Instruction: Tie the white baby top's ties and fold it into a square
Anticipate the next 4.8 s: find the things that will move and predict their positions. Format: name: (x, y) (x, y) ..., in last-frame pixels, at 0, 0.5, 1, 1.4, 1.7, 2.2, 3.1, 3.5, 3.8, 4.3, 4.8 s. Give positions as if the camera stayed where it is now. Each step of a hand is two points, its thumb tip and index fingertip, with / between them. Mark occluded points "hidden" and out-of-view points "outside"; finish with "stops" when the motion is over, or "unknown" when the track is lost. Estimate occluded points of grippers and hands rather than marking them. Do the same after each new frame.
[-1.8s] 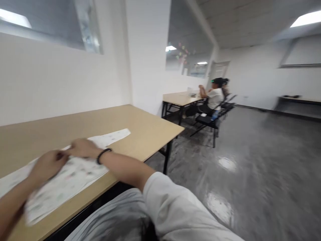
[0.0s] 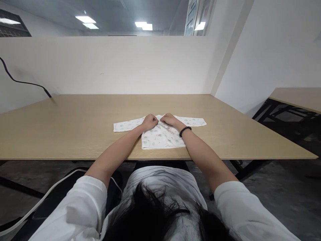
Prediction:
right hand: (162, 122)/(166, 121) (162, 123)/(163, 123) (162, 118)/(163, 120) (161, 129)/(165, 127) (164, 126)/(166, 127) (165, 127)/(166, 126) (163, 129)/(163, 126) stops

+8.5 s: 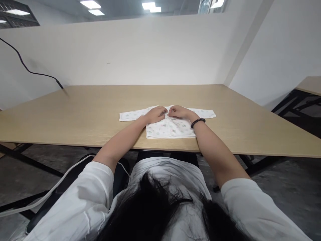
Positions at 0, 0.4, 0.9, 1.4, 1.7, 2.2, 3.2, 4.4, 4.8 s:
left hand: (164, 116)/(167, 114) (165, 117)/(167, 117) (165, 118)/(159, 119) (167, 125)/(167, 125) (168, 125)/(164, 124) (171, 125)/(168, 125) (170, 126)/(167, 125) stops
right hand: (168, 118)/(170, 117) (167, 117)/(172, 118) (165, 126)/(173, 124) (169, 125)/(174, 123) (170, 125)/(173, 123) stops

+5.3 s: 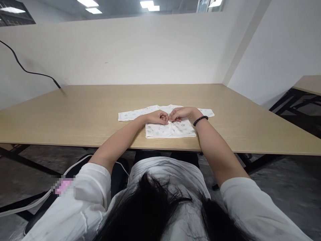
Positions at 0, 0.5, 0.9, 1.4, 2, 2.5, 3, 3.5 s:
left hand: (169, 125)/(166, 124) (167, 122)/(169, 120) (160, 110)/(161, 107) (160, 113)/(157, 105) (160, 113)/(154, 106) (161, 116)/(165, 116) (160, 115)/(164, 111) (148, 114)/(146, 109)
right hand: (171, 123)/(172, 123) (169, 126)/(175, 123) (170, 134)/(174, 133) (164, 115)/(167, 117) (167, 114)/(170, 107) (167, 116)/(165, 114) (167, 115)/(167, 109) (184, 111)/(183, 108)

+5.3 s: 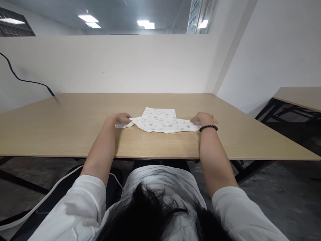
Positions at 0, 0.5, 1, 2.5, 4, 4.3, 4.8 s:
left hand: (133, 124)/(131, 123) (126, 119)/(123, 119) unknown

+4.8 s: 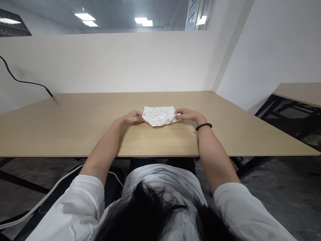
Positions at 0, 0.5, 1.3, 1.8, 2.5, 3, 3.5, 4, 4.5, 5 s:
left hand: (145, 123)/(148, 121) (145, 124)/(148, 122) (146, 116)/(145, 113) (144, 120)/(147, 110) (146, 115)/(142, 105) (156, 121)/(153, 115) (143, 117)/(142, 115) (158, 123)/(161, 121) (156, 118)/(156, 112) (157, 121)/(152, 114)
right hand: (176, 121)/(173, 119) (176, 123)/(173, 121) (170, 113)/(172, 115) (172, 116)/(171, 111) (172, 114)/(174, 107) (163, 119)/(166, 116) (173, 116)/(176, 114) (165, 121)/(160, 122) (166, 113)/(163, 110) (159, 117)/(163, 113)

